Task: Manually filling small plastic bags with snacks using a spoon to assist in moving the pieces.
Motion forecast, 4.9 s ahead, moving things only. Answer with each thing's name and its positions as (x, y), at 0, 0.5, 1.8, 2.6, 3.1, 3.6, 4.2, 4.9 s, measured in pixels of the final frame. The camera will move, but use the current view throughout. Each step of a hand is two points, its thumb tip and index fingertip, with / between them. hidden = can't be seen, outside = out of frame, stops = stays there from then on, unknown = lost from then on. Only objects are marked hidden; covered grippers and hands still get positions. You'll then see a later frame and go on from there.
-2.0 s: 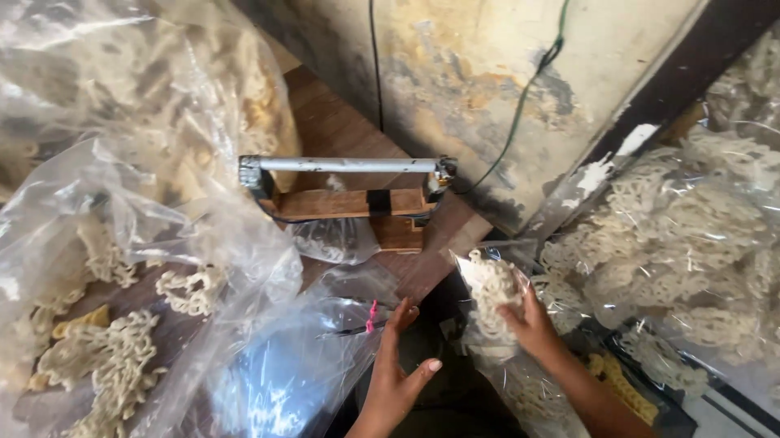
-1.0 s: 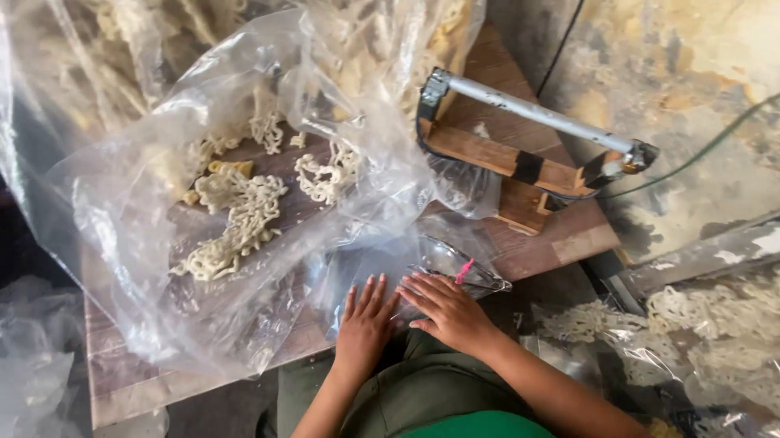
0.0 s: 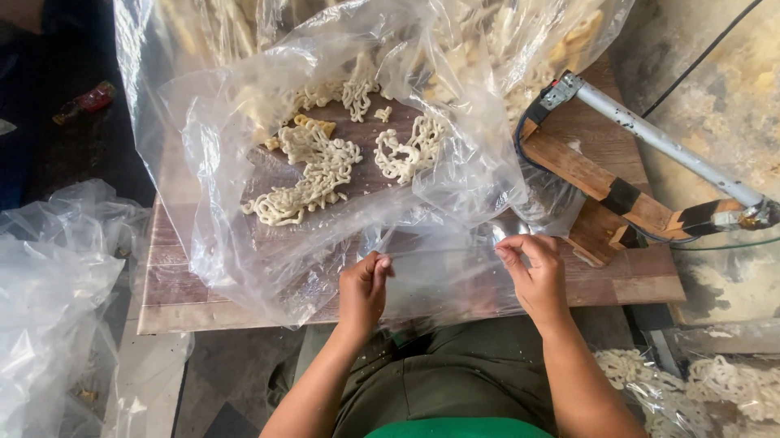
metal tongs with pink band: (507, 235) (507, 235) (507, 235) (506, 269) (331, 180) (351, 197) (316, 230) (343, 166)
small clear plastic bag: (441, 280) (454, 276) (435, 315) (358, 278) (349, 283) (354, 266) (366, 255) (351, 256)
white curly cracker piece: (307, 193) (307, 193) (307, 193) (307, 193) (307, 193) (337, 213) (360, 253) (352, 252)
left hand: (390, 262)/(396, 276) (434, 290)/(416, 250) (470, 332)/(469, 316) (347, 286)/(345, 268) (338, 290)/(337, 274) (329, 256)/(335, 244) (345, 228)/(360, 215) (317, 244)/(324, 223)
right hand: (496, 249)/(498, 252) (490, 262)/(491, 268) (471, 315)/(487, 301) (534, 291)/(541, 249) (400, 186)/(376, 161) (462, 204)/(435, 182) (453, 236)/(411, 214) (399, 183)/(393, 160)

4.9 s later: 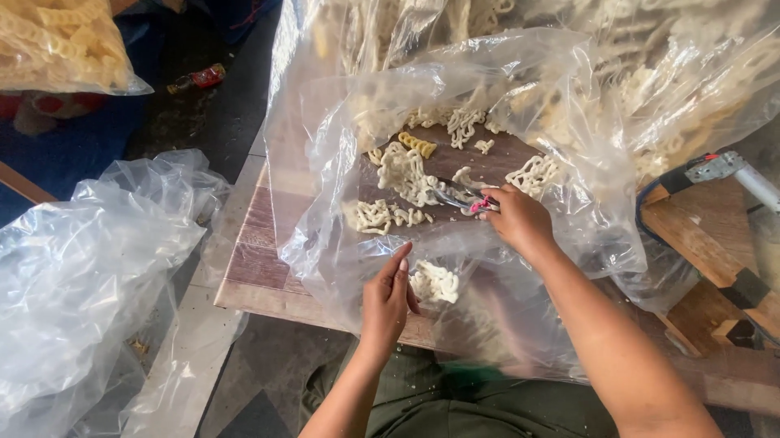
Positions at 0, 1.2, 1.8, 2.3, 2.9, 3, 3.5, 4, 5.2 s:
metal tongs with pink band: (464, 201) (568, 289) (548, 342) (583, 332) (579, 356) (568, 361) (535, 352) (567, 374) (635, 309)
small clear plastic bag: (431, 286) (437, 286) (458, 309) (456, 274) (473, 281) (474, 283) (481, 294) (537, 366) (594, 362)
white curly cracker piece: (434, 282) (434, 287) (436, 275) (437, 263) (461, 267) (461, 269) (467, 285) hidden hidden
large white curly cracker piece: (409, 176) (487, 263) (504, 316) (506, 301) (511, 318) (509, 317) (491, 295) hidden hidden
left hand: (404, 267)/(412, 246) (414, 259)/(423, 254) (460, 287)/(477, 283) (466, 283)/(474, 254) (480, 298)/(489, 266) (482, 301)/(492, 270) (521, 323)/(523, 290) (542, 391)/(562, 334) (613, 366)/(580, 336)
right hand: (488, 221)/(485, 197) (613, 291)/(609, 281) (609, 345)/(578, 319) (619, 370)/(605, 325) (597, 402)/(591, 363) (591, 401)/(585, 363) (549, 387)/(546, 359) (584, 389)/(573, 357) (618, 349)/(624, 350)

